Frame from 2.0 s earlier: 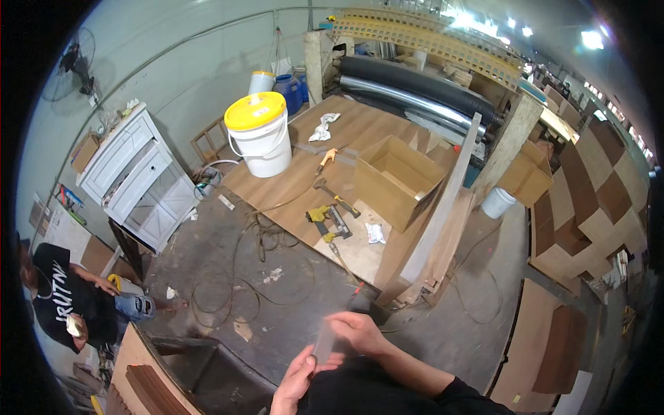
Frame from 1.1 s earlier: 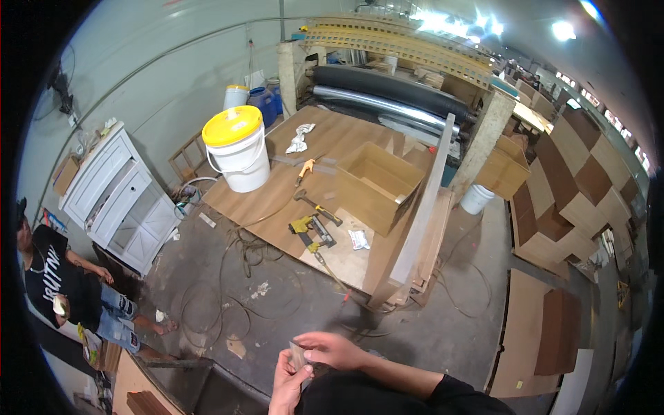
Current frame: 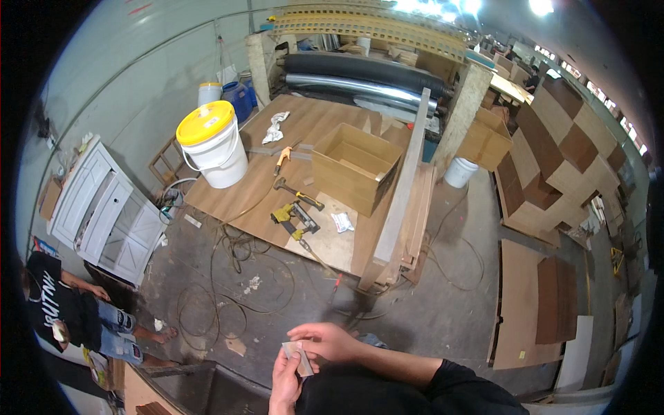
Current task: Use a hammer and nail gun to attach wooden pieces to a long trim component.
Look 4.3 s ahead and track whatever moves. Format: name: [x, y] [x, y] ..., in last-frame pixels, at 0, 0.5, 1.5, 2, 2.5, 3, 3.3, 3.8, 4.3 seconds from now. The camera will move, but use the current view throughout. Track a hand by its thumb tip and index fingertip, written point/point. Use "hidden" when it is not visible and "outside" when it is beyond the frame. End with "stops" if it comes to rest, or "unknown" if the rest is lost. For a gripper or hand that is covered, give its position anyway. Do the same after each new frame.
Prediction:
small wooden block: [298, 358] [307, 357] [301, 343] [305, 302] [300, 293] [296, 286] [295, 282] [307, 266] [349, 264]
hammer with yellow and black handle: [297, 193] [297, 193] [297, 193] [297, 193] [297, 193] [301, 196] [304, 188] [286, 132] [494, 254]
left hand: [294, 352]/[301, 345] [308, 355]/[310, 345] [304, 348]/[305, 335] [308, 298]/[309, 292] [319, 240]/[322, 234] [298, 270]/[301, 269] [295, 281]/[298, 286] [317, 267]/[313, 266] [363, 271]/[355, 252]
right hand: [301, 345]/[290, 336] [503, 372]/[462, 393] [337, 356]/[313, 347] [337, 296]/[323, 289] [384, 192]/[380, 180] [320, 209]/[322, 200] [313, 199]/[323, 195] [314, 171]/[311, 175] [463, 261]/[458, 258]

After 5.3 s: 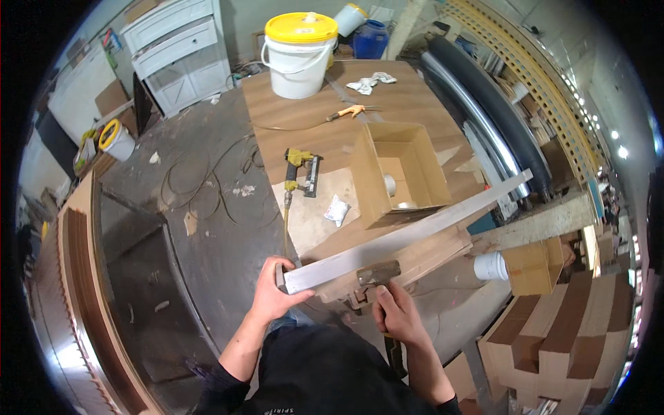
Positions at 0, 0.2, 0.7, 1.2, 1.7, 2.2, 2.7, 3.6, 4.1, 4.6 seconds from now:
hammer with yellow and black handle: [386, 311] [378, 304] [364, 305] [323, 319] [351, 308] [357, 308] [377, 302] [367, 308] [328, 320] [345, 312]
right hand: [382, 287]/[382, 302] [375, 279]/[373, 293] [362, 283]/[363, 296] [316, 324]/[318, 291] [328, 312]/[339, 279] [344, 304]/[360, 275] [374, 281]/[366, 289] [358, 280]/[357, 293] [313, 322]/[318, 288] [324, 314]/[331, 283]

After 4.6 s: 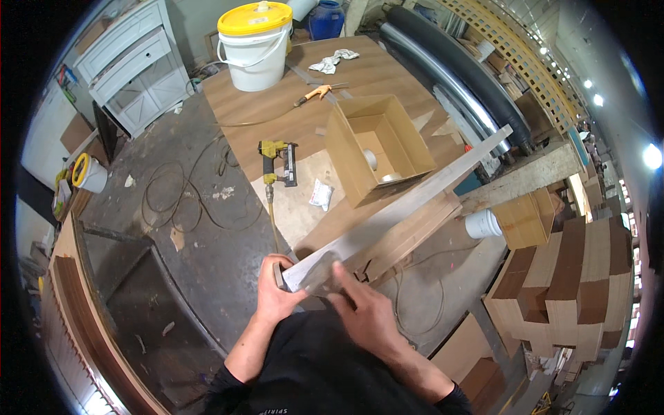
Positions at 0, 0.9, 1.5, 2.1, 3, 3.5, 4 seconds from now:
hammer with yellow and black handle: [351, 301] [385, 289] [361, 301] [354, 298] [378, 293] [364, 305] [375, 290]
right hand: [329, 306]/[330, 274] [379, 260]/[370, 273] [350, 280]/[350, 292] [335, 302]/[337, 272] [372, 273]/[368, 268] [350, 282]/[346, 294] [363, 257]/[360, 268]

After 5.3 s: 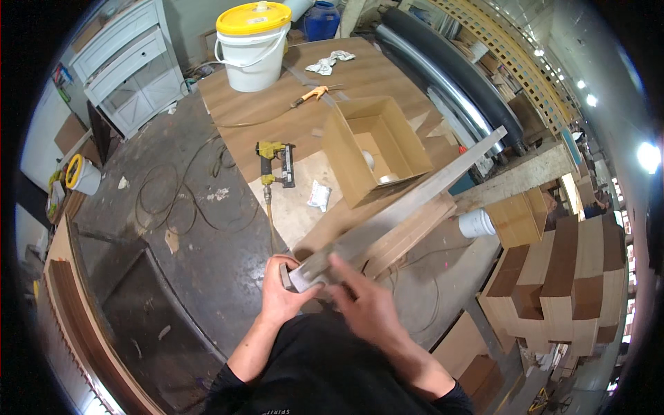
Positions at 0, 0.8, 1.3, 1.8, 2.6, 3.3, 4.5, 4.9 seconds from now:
small wooden block: [284, 276] [285, 276] [287, 276] [286, 276] [288, 276] [284, 275] [269, 281] [306, 260]
hammer with yellow and black handle: [348, 293] [369, 262] [377, 272] [373, 274] [373, 254] [361, 262] [401, 298] [402, 318]
left hand: [317, 287]/[293, 267] [317, 286]/[293, 267] [320, 287]/[295, 268] [319, 286]/[295, 267] [320, 285]/[296, 267] [318, 286]/[293, 268] [299, 286]/[285, 269] [311, 267]/[322, 251]
right hand: [335, 289]/[337, 258] [362, 251]/[366, 255] [368, 264]/[361, 258] [362, 274]/[362, 249] [365, 238]/[370, 238] [355, 254]/[362, 253] [389, 280]/[387, 284] [396, 308]/[386, 303]

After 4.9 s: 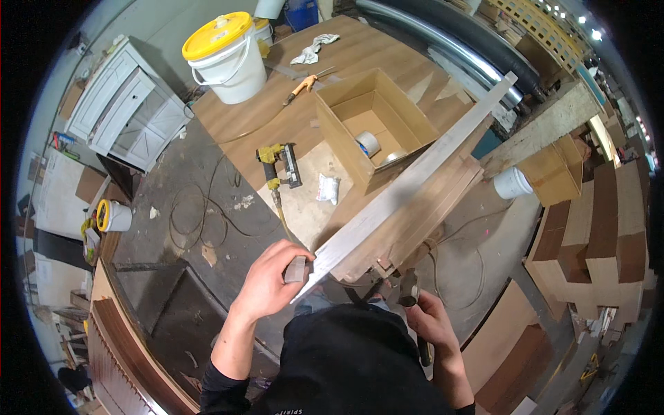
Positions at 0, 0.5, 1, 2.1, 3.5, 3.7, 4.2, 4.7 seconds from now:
small wooden block: [295, 270] [298, 264] [288, 288] [271, 284] hidden hidden hidden hidden
hammer with yellow and black handle: [416, 314] [409, 298] [378, 267] [416, 298] [340, 136] [352, 120] [339, 104] [339, 104]
left hand: [302, 275]/[309, 258] [309, 269]/[308, 254] [313, 298]/[296, 273] [290, 286]/[284, 278] [348, 139]/[342, 152] [340, 107]/[334, 101] [435, 165]/[425, 126] [402, 179]/[395, 144]
right hand: [408, 303]/[398, 299] [400, 271]/[396, 296] [333, 249]/[358, 261] [413, 266]/[405, 283] [438, 301]/[443, 293] [437, 344]/[431, 347] [466, 281]/[464, 284] [481, 111]/[481, 107]

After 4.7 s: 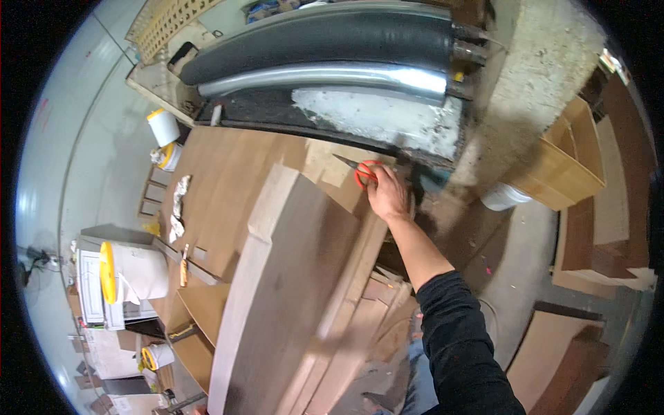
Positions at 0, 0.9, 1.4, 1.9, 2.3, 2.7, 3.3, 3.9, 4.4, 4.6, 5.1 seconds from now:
red-handled scissors: [362, 170] [403, 399] outside outside outside outside outside outside outside outside outside
left hand: outside/[206, 404] [246, 412]/[226, 396] outside outside outside stops
right hand: [373, 180]/[372, 170] [399, 387]/[387, 382] outside outside outside outside outside outside outside outside outside

